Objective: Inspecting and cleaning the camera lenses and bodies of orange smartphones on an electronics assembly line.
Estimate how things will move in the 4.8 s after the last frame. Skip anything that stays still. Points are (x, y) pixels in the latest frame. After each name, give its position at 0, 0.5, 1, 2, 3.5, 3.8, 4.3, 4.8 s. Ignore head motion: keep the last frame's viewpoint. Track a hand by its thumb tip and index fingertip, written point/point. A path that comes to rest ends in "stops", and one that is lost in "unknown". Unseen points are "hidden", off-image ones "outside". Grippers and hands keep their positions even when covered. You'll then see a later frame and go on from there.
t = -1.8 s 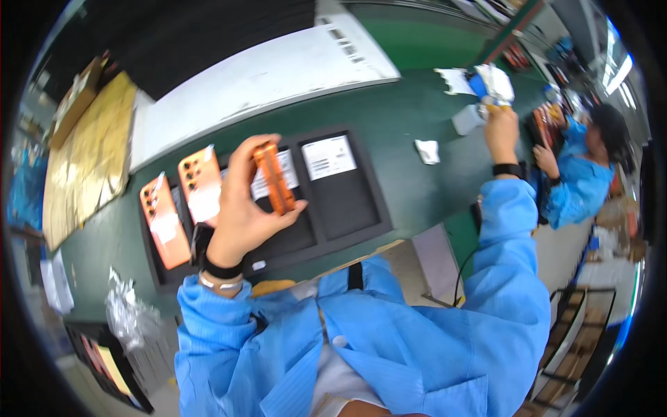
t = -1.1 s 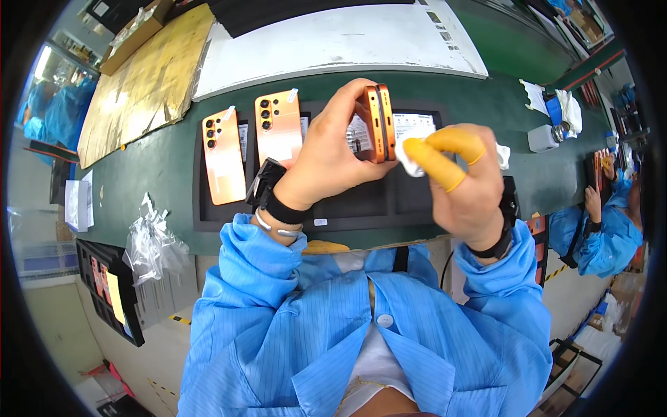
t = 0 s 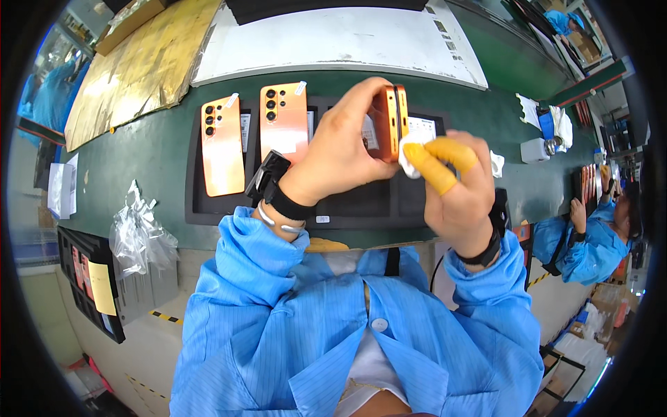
orange smartphone: (388, 124) (379, 119) (393, 134) (394, 128) (388, 126) (397, 146) (396, 124) (391, 141)
orange smartphone: (402, 119) (392, 116) (407, 136) (409, 120) (403, 122) (410, 153) (410, 116) (406, 141)
white cleaning wipe: (413, 154) (407, 156) (401, 103) (402, 151) (399, 161) (401, 116) (400, 149) (489, 114)
left hand: (400, 159)/(391, 88) (398, 163)/(381, 86) (400, 163)/(395, 89) (403, 167)/(396, 95) (399, 163)/(393, 91) (400, 169)/(398, 94) (399, 169)/(398, 95) (399, 176)/(401, 101)
right hand: (425, 176)/(413, 149) (422, 176)/(405, 149) (421, 118)/(404, 100) (424, 167)/(399, 152) (411, 172)/(407, 160) (416, 137)/(414, 124) (413, 151)/(411, 141) (498, 107)/(500, 101)

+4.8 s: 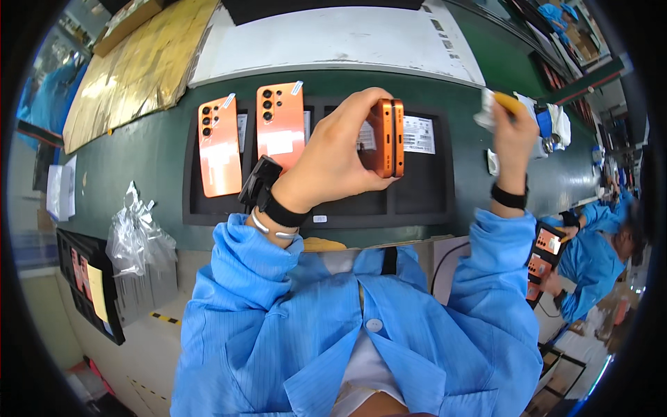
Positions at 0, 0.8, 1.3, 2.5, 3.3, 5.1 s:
orange smartphone: (220, 147) (220, 147) (220, 147) (220, 147) (255, 152) (333, 161)
orange smartphone: (280, 128) (280, 128) (280, 128) (280, 128) (280, 128) (350, 156)
orange smartphone: (384, 138) (386, 153) (394, 175) (397, 143) stops
orange smartphone: (399, 138) (407, 152) (417, 172) (436, 147) stops
black foam tray: (317, 165) (317, 165) (317, 165) (319, 162) (351, 174) (351, 174)
white cleaning wipe: (486, 109) (519, 176) stops
left hand: (394, 174)/(394, 98) (390, 179)/(395, 107) (389, 192)/(406, 130) (280, 151)/(294, 113) (285, 171)/(271, 129) (333, 146)/(329, 121)
right hand: (494, 103)/(496, 97) (408, 169)/(417, 128) (409, 183)/(409, 154) (442, 192)/(437, 161) (433, 166)/(445, 137) (356, 146)/(342, 128)

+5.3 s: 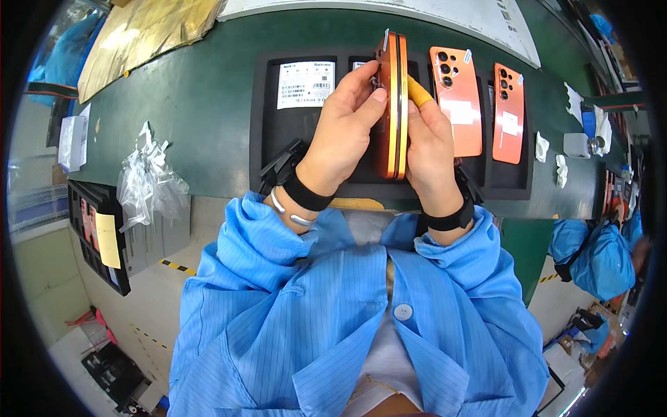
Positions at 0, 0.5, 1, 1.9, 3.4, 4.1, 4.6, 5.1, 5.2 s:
orange smartphone: (389, 105) (390, 106) (402, 105) (386, 101) (419, 77) (389, 121) (399, 128) (397, 149) (399, 155)
orange smartphone: (402, 105) (404, 106) (423, 102) (401, 101) (449, 59) (415, 121) (424, 130) (424, 151) (424, 157)
left hand: (386, 90)/(382, 65) (383, 88)/(368, 52) (378, 133)/(370, 53) (370, 125)/(375, 51) (377, 136)/(381, 47) (402, 183)/(400, 52) (410, 196)/(416, 75) (405, 203)/(417, 89) (404, 203)/(420, 96)
right hand: (407, 100)/(394, 77) (405, 101)/(406, 65) (410, 142)/(429, 90) (412, 132)/(422, 78) (417, 128)/(421, 82) (404, 167)/(412, 128) (408, 171)/(418, 129) (442, 174)/(436, 120) (437, 187)/(437, 120)

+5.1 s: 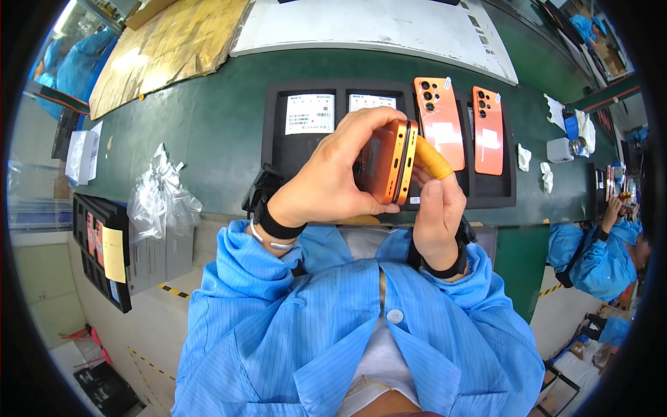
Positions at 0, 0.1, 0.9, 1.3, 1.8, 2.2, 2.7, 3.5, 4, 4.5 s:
orange smartphone: (386, 162) (387, 166) (315, 84) (308, 108) (297, 98) stops
orange smartphone: (407, 163) (408, 167) (451, 103) (376, 115) (367, 112) stops
clear protective film: hidden hidden hidden hidden hidden hidden hidden (480, 137) (473, 221) (511, 212)
left hand: (397, 211)/(400, 114) (396, 211)/(402, 119) (330, 90)/(343, 49) (299, 147)/(325, 147) (279, 158)/(301, 143) (270, 143)/(289, 124) (448, 228)/(473, 189) (452, 224)/(472, 185) (449, 218)/(469, 184) (463, 227)/(479, 217)
right hand: (425, 181)/(418, 139) (420, 191)/(419, 138) (477, 130)/(475, 102) (389, 163)/(374, 142) (497, 163)/(509, 149) (489, 191)/(495, 184) (495, 188)/(501, 175) (496, 117)/(499, 112) (487, 250)/(491, 243) (549, 214)/(554, 202)

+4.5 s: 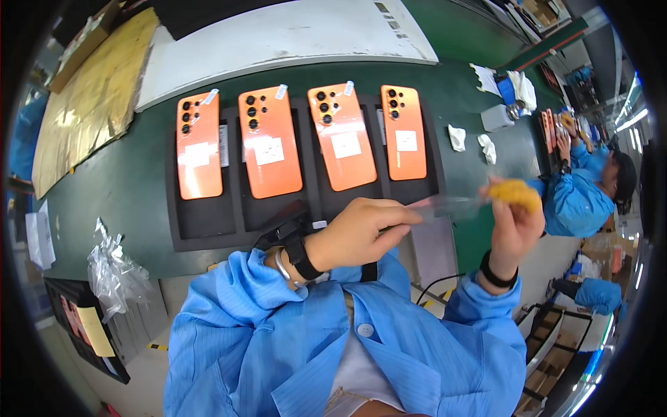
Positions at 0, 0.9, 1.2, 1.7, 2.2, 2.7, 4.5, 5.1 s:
clear protective film: (448, 206) (336, 114) (329, 124) (378, 209) (413, 217) (288, 133) (305, 227) (303, 247)
left hand: (400, 233)/(415, 218) (369, 221)/(362, 185) (368, 219)/(359, 184) (352, 216)/(348, 204) (356, 211)/(353, 162) (280, 221)/(251, 166) (294, 220)/(256, 184) (277, 240)/(287, 219)
right hand: (493, 198)/(497, 184) (353, 89)/(359, 79) (354, 115)/(350, 107) (419, 229)/(419, 218) (468, 207)/(468, 194) (299, 86)/(299, 77) (351, 256)/(349, 245) (319, 184)/(295, 155)

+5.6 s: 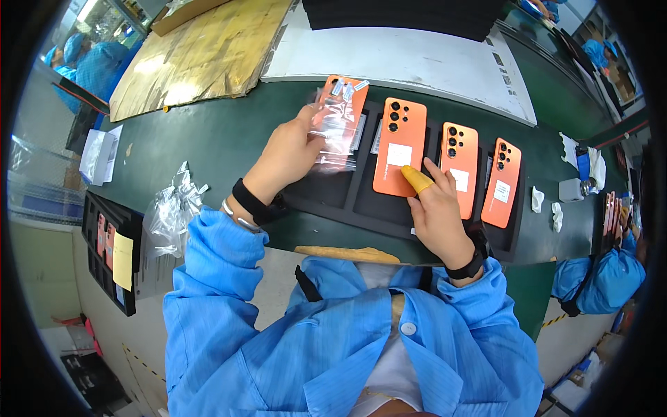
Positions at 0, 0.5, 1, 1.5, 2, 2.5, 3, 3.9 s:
clear protective film: (333, 130) (345, 138) (353, 136) (339, 170) (339, 180) (147, 221) (178, 214) (178, 214)
left hand: (319, 138)/(318, 108) (325, 159)/(320, 106) (329, 156)/(311, 103) (323, 147)/(310, 99) (319, 158)/(330, 145) (158, 218)/(156, 205) (169, 217)/(136, 214) (286, 178)/(277, 141)
right hand: (414, 199)/(405, 171) (402, 153)/(400, 135) (376, 82)/(383, 77) (343, 194)/(338, 186) (374, 164)/(358, 130) (371, 167)/(354, 135) (370, 169)/(356, 136) (556, 223)/(561, 223)

